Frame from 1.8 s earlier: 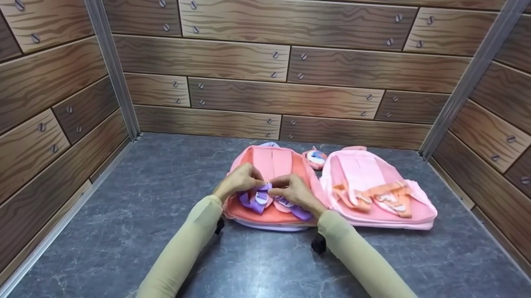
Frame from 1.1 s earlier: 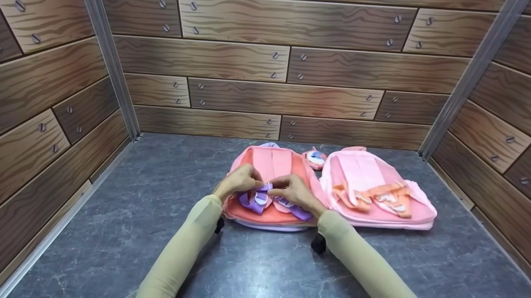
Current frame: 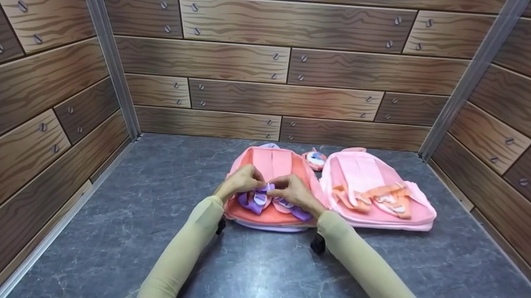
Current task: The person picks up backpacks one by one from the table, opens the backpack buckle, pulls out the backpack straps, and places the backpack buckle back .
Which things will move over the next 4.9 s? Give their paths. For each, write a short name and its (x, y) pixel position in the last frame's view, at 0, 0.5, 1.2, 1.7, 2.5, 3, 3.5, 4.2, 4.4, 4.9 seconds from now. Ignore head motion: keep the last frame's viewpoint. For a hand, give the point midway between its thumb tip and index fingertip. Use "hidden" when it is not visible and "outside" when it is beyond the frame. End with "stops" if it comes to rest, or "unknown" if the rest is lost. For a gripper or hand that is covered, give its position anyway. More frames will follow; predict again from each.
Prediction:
right hand: (275, 192) (275, 192) (275, 191) (276, 191) (278, 190) (279, 188) (285, 186) (283, 187) (285, 185) (281, 187)

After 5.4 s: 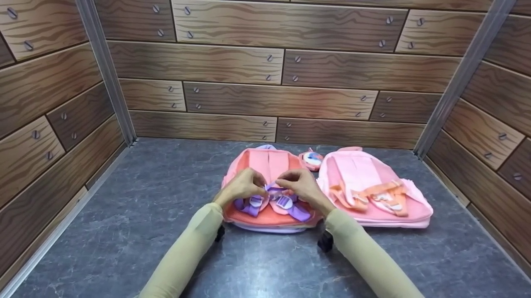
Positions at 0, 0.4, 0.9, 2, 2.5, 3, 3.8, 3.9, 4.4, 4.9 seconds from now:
small white strap buckle: (265, 188) (265, 189) (265, 189) (266, 189) (267, 188) (269, 187) (274, 186) (274, 186) (276, 183) (277, 182)
right hand: (285, 184) (292, 177) (299, 172) (290, 181) (277, 193) (277, 193) (279, 191) (279, 191) (280, 188) (283, 186)

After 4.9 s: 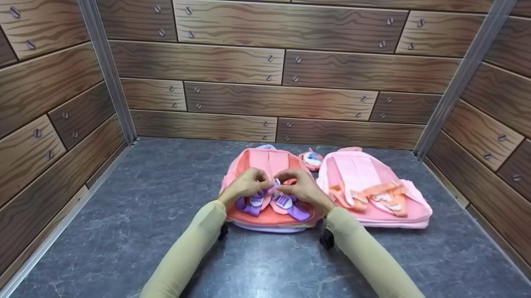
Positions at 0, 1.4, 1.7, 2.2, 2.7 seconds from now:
purple backpack strap: (274, 185) (281, 183) stops
small white strap buckle: (277, 182) (288, 180) (291, 180) (294, 180) (296, 180)
right hand: (283, 186) (293, 183) (296, 184) stops

